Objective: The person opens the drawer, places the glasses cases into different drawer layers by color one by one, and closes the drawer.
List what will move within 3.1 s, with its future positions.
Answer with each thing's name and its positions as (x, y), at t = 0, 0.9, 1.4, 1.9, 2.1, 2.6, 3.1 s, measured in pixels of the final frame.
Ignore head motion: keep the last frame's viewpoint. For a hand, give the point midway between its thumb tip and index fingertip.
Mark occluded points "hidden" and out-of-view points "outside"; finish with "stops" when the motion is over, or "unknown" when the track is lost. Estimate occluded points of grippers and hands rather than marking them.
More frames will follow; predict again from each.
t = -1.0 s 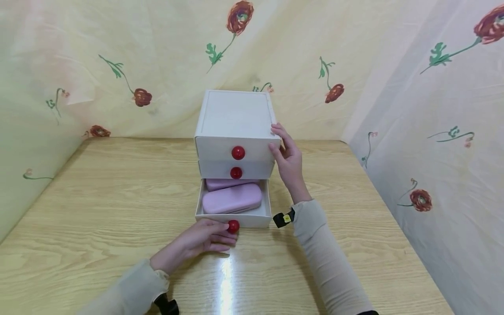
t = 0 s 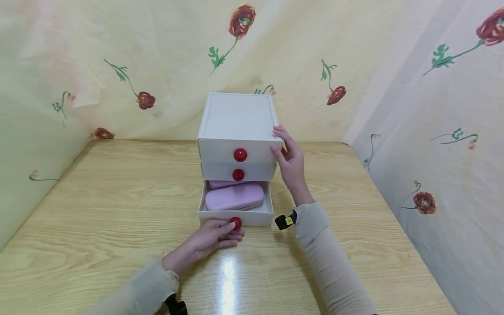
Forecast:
white drawer with red knob: (235, 218) (237, 202) (237, 195) (237, 190) (237, 189) (237, 188) hidden
left hand: (246, 226) (246, 209) (247, 202) (247, 195) stops

